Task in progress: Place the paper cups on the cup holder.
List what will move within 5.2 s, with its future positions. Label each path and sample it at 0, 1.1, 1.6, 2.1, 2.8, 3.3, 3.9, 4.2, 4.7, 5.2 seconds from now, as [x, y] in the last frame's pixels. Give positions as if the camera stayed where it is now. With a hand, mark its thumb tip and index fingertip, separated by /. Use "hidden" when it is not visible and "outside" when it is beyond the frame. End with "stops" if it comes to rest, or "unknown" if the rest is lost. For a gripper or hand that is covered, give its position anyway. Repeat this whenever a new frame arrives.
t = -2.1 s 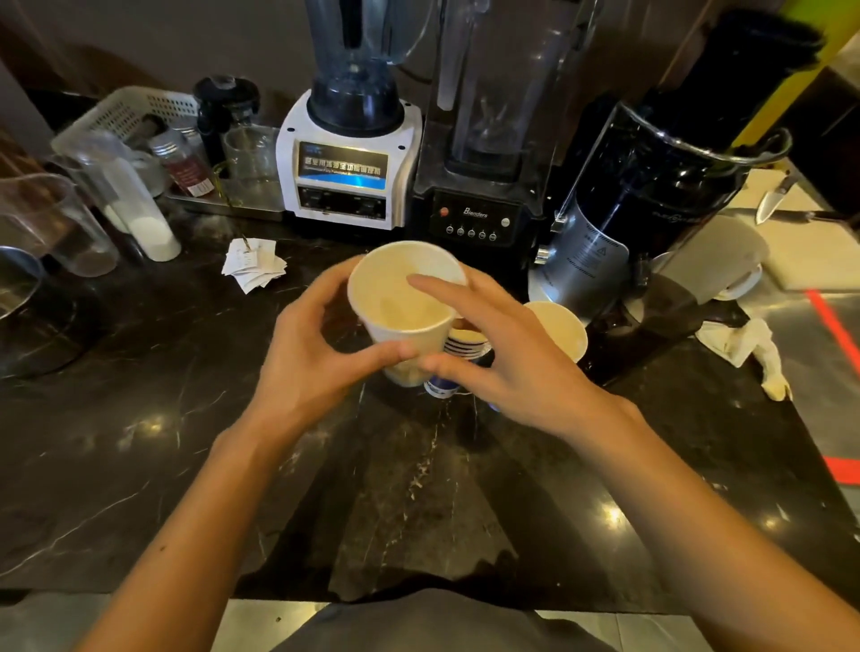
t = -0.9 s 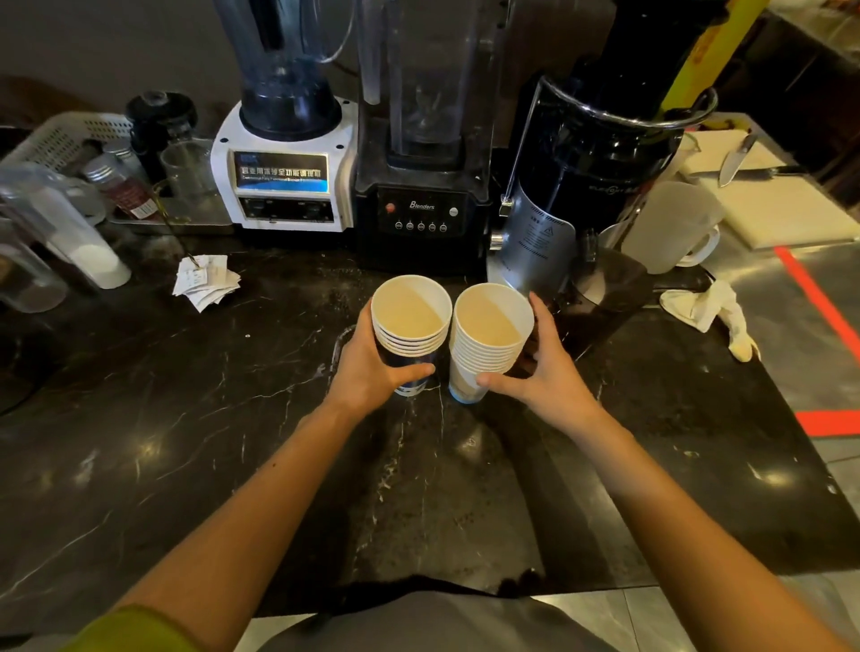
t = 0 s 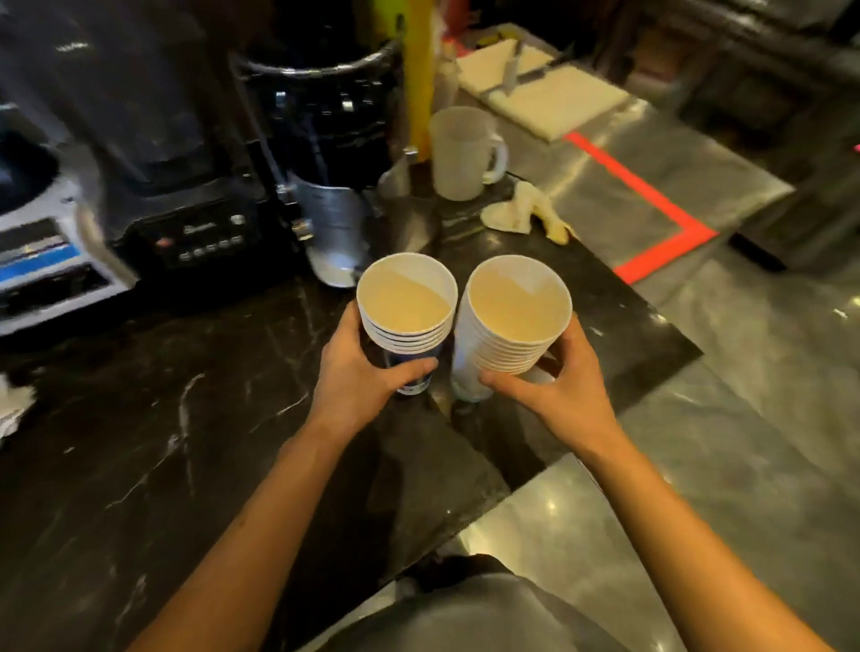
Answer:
stack of blue paper cups: [407, 323] outside outside outside hidden hidden hidden hidden hidden hidden
stack of white paper cups: [505, 331] outside outside outside hidden hidden hidden hidden hidden hidden
left hand: [446, 370]/[401, 294] outside outside outside unknown
right hand: [493, 383]/[541, 300] outside outside outside unknown

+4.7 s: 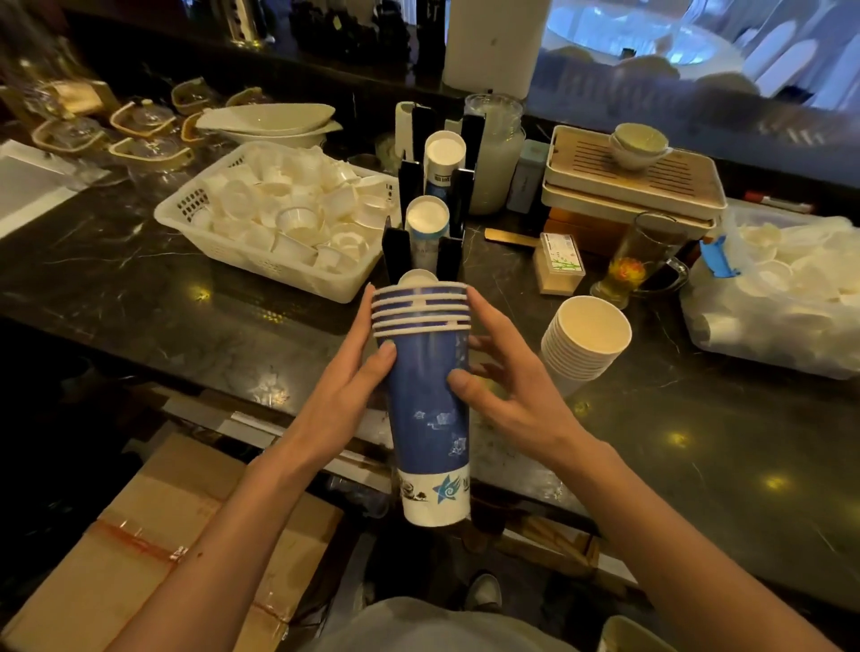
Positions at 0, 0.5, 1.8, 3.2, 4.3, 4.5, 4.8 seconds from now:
stack of blue paper cups: [429, 401] [432, 324] [412, 291] [409, 297] stops
stack of white paper cups: [580, 347] [580, 347] [580, 347] [580, 347] [514, 278] [456, 241] [428, 221]
left hand: [399, 339]/[378, 287] [396, 257]/[396, 227] [408, 285]/[409, 252] [587, 325]/[566, 284] [516, 250]/[481, 155] [452, 173]/[422, 114] [395, 127]/[417, 153]
right hand: [448, 372]/[463, 293] [458, 263]/[450, 250] [416, 287]/[423, 248] [616, 360]/[647, 317] [558, 206]/[563, 162] [488, 197]/[496, 148] [454, 163]/[441, 151]

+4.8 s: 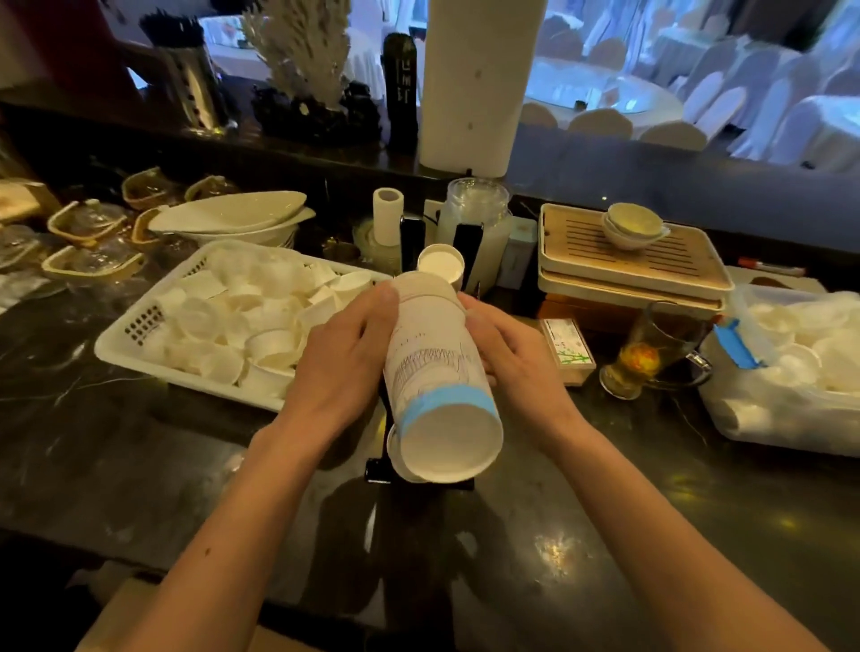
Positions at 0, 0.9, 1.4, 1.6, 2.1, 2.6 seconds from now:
stack of white paper cups: [437, 374] [415, 296] [447, 332] [440, 346] stops
left hand: [394, 284]/[418, 299] [379, 292]/[410, 293] [410, 288]/[413, 326] [404, 307]/[416, 337] [421, 341]/[419, 306] [423, 350]/[415, 306]
right hand: [467, 315]/[447, 294] [459, 278]/[444, 324] [474, 315]/[457, 352] [466, 325]/[449, 345] [456, 340]/[456, 304] [454, 343]/[461, 306]

